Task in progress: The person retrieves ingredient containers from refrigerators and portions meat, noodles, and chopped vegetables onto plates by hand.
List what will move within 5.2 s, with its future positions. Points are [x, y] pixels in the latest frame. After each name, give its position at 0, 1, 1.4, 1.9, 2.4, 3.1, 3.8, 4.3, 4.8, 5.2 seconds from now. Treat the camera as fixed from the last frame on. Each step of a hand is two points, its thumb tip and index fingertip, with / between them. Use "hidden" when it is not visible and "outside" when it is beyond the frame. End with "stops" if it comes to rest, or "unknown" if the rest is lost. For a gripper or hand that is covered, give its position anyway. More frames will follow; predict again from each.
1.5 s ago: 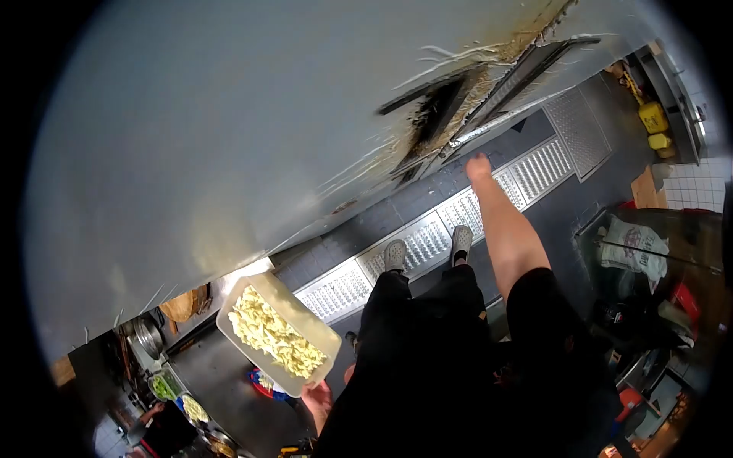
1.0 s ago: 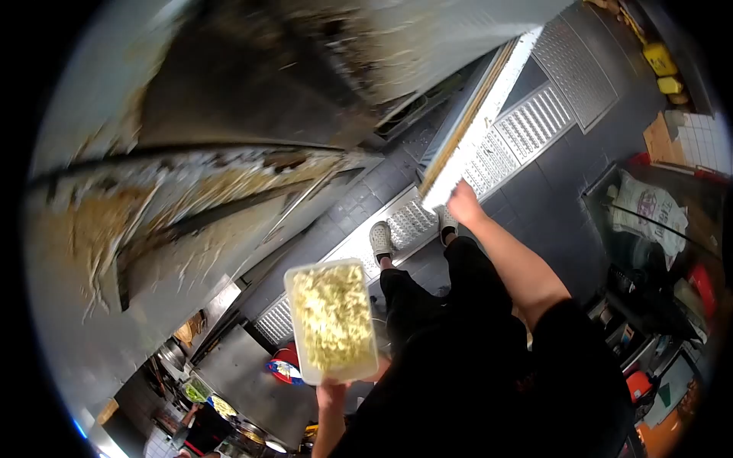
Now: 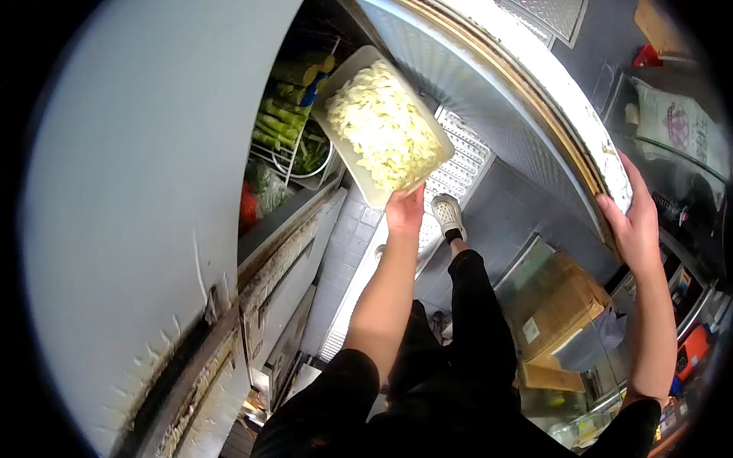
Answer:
plastic tub of chopped cabbage: [383, 126] [340, 79] [340, 79] hidden hidden hidden hidden hidden hidden hidden
steel refrigerator door: [510, 103] [486, 79] [413, 142] [273, 228] hidden hidden hidden hidden hidden hidden
left hand: [405, 188]/[403, 170] [417, 212]/[414, 210] [388, 348]/[380, 339] [402, 393]/[403, 390] [419, 418]/[419, 414] [408, 417]/[415, 414] [398, 395]/[403, 388] [397, 395]/[405, 388] [383, 387]/[390, 380] [397, 369]/[407, 361]
right hand: [602, 196]/[621, 153] [576, 221]/[607, 173] [435, 292]/[477, 253] [240, 258]/[257, 248] [331, 376]/[334, 366] [284, 393]/[270, 397] [283, 397]/[278, 403] stops

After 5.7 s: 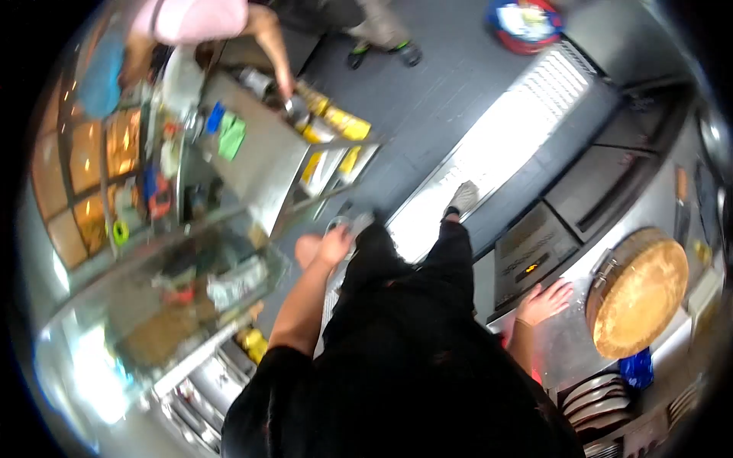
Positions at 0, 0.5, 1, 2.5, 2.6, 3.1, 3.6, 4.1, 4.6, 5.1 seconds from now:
left hand: [350, 236]/[347, 226] [357, 203]/[358, 191] [401, 184]/[400, 181] [533, 31]/[525, 28] [542, 32]/[533, 29] [577, 31]/[568, 24] [584, 29]/[577, 22] [580, 21]/[573, 18] [575, 20]/[571, 17] [576, 13]/[572, 10]
right hand: [540, 284]/[563, 277] [542, 292]/[565, 285] [531, 278]/[553, 270] [707, 246]/[703, 276] [705, 246]/[702, 272] [721, 247]/[721, 269] unknown

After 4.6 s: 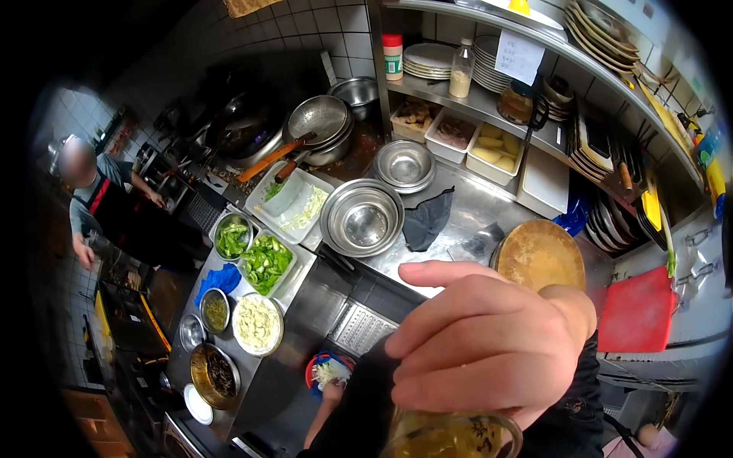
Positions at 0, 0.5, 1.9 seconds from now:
small glass of yellow drink: [452, 433] [435, 425] [478, 368]
right hand: [453, 432]/[407, 385] [422, 438]/[386, 409] [466, 390]/[431, 348]

